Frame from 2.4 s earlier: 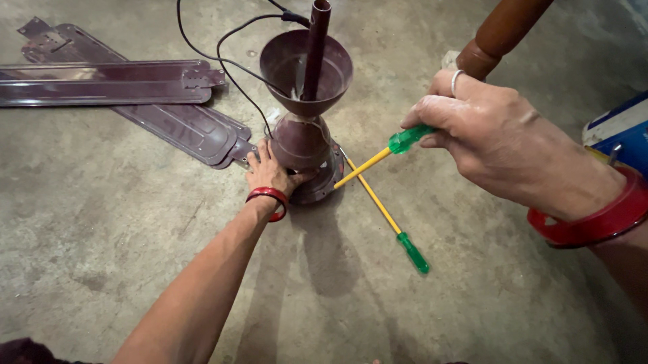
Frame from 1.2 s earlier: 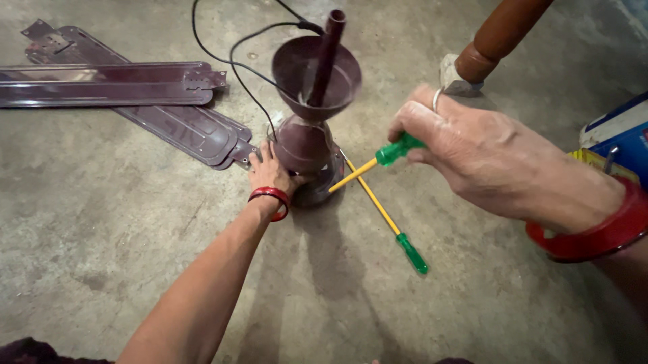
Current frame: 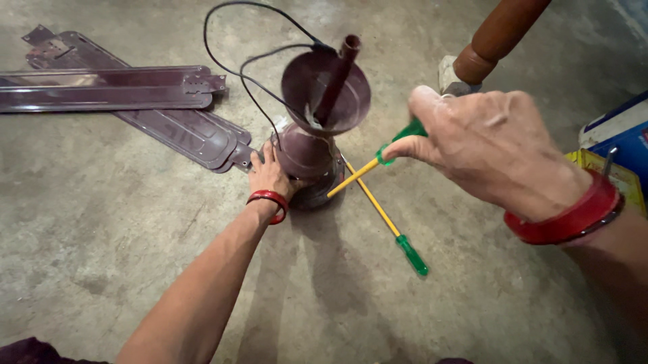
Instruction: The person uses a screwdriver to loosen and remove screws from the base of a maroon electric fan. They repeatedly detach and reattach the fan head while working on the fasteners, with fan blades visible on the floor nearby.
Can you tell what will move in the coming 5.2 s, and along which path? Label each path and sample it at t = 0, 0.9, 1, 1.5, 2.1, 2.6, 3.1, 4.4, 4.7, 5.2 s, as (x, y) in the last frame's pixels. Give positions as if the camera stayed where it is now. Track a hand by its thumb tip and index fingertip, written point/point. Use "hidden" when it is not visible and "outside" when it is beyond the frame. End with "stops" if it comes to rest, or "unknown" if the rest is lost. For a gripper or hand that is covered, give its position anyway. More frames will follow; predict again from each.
maroon ceiling fan motor with downrod: (308, 139) (306, 131) (303, 131) (304, 134) (303, 125) (303, 130) (304, 130) (318, 127) (319, 137) (321, 143)
yellow screwdriver with green handle: (376, 162) (422, 139) (440, 137) (419, 161) (426, 132) (416, 134) (410, 136) (415, 138) (415, 144) (415, 153)
left hand: (309, 184)/(273, 139) (310, 181)/(276, 140) (310, 180)/(277, 140) (317, 185)/(270, 145) (318, 182)/(273, 138) (318, 185)/(289, 138) (319, 185)/(289, 139) (295, 150)/(286, 125) (291, 151)/(290, 128) (290, 153)/(297, 130)
right hand: (403, 156)/(433, 128) (435, 89)/(453, 88) (444, 83)/(466, 88) (430, 153)/(447, 138) (460, 127)/(466, 103) (444, 129)/(453, 108) (434, 134)/(444, 114) (455, 127)/(449, 124) (454, 142)/(448, 131) (444, 162)/(447, 149)

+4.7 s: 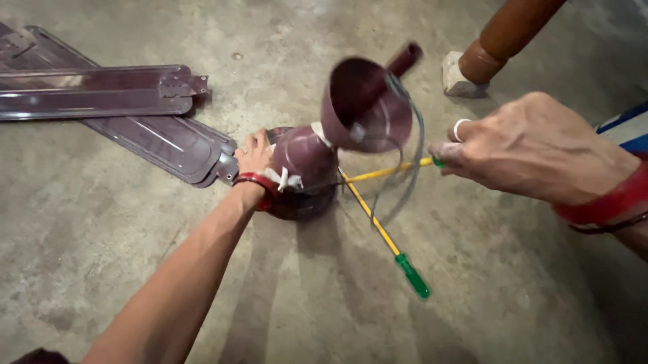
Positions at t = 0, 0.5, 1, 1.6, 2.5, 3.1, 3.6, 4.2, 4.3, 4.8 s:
maroon ceiling fan motor with downrod: (312, 148) (314, 154) (333, 162) (329, 161) (352, 174) (321, 159) (283, 145) (287, 127) (277, 120) (290, 112)
yellow screwdriver with green handle: (417, 164) (416, 172) (387, 190) (425, 202) (446, 244) (438, 226) (432, 215) (380, 182) (390, 199) (392, 204)
left hand: (282, 163)/(281, 140) (282, 166)/(289, 142) (302, 167)/(316, 133) (298, 166)/(312, 134) (313, 165)/(339, 133) (291, 171)/(296, 138) (273, 207)/(241, 140) (303, 88)/(302, 95) (289, 66)/(290, 81) (297, 56)/(300, 75)
right hand: (459, 162)/(452, 149) (449, 183)/(451, 168) (453, 197)/(477, 188) (473, 215)/(454, 194) (461, 241)/(472, 263) (469, 245)/(462, 232) (459, 221)/(445, 227) (399, 201)/(404, 203) (408, 215)/(413, 216) (431, 231)/(402, 201)

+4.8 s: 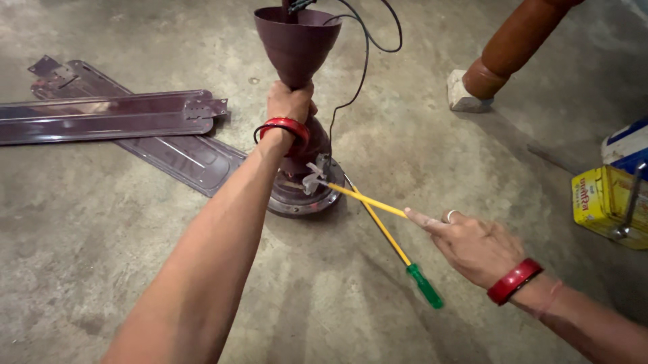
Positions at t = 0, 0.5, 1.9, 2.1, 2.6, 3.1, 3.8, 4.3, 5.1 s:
maroon ceiling fan motor with downrod: (302, 131) (301, 133) (294, 140) (291, 144) (301, 142) (299, 136) (288, 143) (288, 137) (283, 144)
yellow screwdriver with green handle: (395, 211) (378, 206) (372, 198) (366, 213) (371, 221) (373, 218) (371, 213) (363, 190) (375, 215)
left hand: (307, 82)/(310, 99) (306, 84)/(306, 100) (314, 98)/(309, 106) (319, 105)/(302, 93) (311, 111)/(310, 117) (324, 112)/(291, 109) (301, 146)/(298, 117) (300, 147)/(286, 143) (252, 156)/(249, 145)
right hand: (433, 235)/(404, 208) (421, 229)/(383, 202) (400, 212)/(377, 194) (394, 230)/(374, 210) (396, 238)/(379, 217) (396, 235)/(378, 214) (394, 228)/(376, 210) (393, 202)/(369, 186) (400, 231)/(381, 209)

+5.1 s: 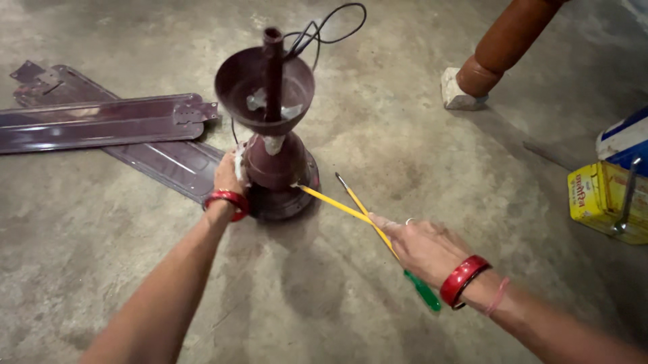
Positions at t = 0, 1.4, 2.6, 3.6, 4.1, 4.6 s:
maroon ceiling fan motor with downrod: (273, 148) (266, 131) (264, 127) (266, 129) stops
yellow screwdriver with green handle: (364, 218) (353, 204) (317, 173) (341, 171) (354, 192) (352, 197)
left hand: (242, 161)/(239, 149) (255, 166)/(244, 145) (258, 164)/(244, 143) (256, 163)/(245, 144) (245, 157)/(244, 141) (244, 156)/(244, 141)
right hand: (390, 234)/(371, 212) (383, 219)/(355, 191) (346, 192)/(351, 193) (371, 185)/(357, 180) (394, 199)/(364, 186) (386, 207)/(355, 190)

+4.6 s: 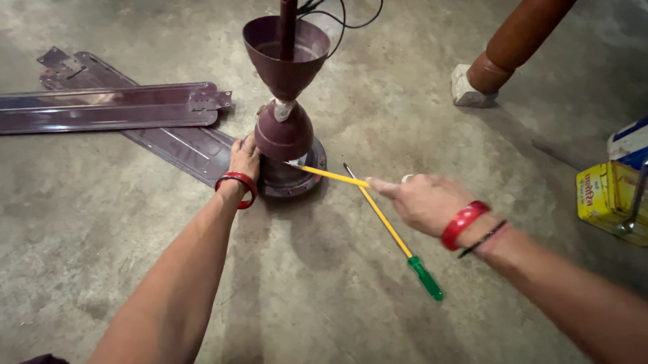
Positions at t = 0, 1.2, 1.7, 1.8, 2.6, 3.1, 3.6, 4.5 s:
maroon ceiling fan motor with downrod: (283, 123) (285, 119) (288, 125) (295, 133) (291, 125) (291, 125) (295, 127) (298, 134)
yellow screwdriver with green handle: (362, 184) (337, 187) (345, 190) (358, 195) (342, 187) (361, 197) (346, 188) (427, 181)
left hand: (259, 146)/(259, 132) (262, 147)/(262, 133) (259, 150)/(258, 146) (259, 157)/(253, 155) (266, 160)/(259, 148) (261, 159)/(259, 150) (265, 160)/(261, 150) (287, 182)/(267, 145)
right hand: (395, 194)/(366, 178) (369, 204)/(347, 187) (372, 205)/(356, 192) (384, 210)/(369, 196) (373, 203)/(352, 186) (379, 206)/(360, 192) (374, 200)/(356, 190) (436, 192)/(428, 175)

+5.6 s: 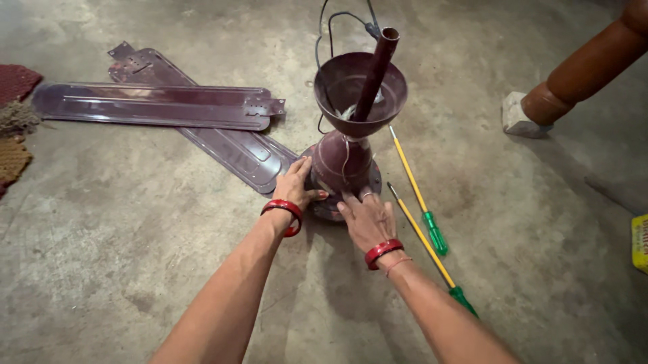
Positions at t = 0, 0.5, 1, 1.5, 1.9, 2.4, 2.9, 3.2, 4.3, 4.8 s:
maroon ceiling fan motor with downrod: (344, 148) (344, 146) (341, 148) (344, 153) (342, 147) (343, 140) (343, 139) (342, 142) (342, 142) (343, 161)
left hand: (325, 197)/(309, 156) (325, 196)/(310, 155) (322, 200)/(310, 158) (323, 199)/(309, 157) (323, 197)/(311, 157) (324, 195)/(310, 157) (325, 192)/(308, 156) (325, 194)/(309, 155) (316, 190)/(314, 156) (311, 181)/(308, 150)
right hand: (341, 205)/(342, 191) (342, 203)/(340, 191) (329, 196)/(322, 182) (345, 211)/(328, 185) (338, 206)/(319, 178) (339, 201)/(320, 175) (364, 208)/(348, 181) (363, 208)/(349, 179) (373, 198)/(364, 191) (348, 219)/(348, 205)

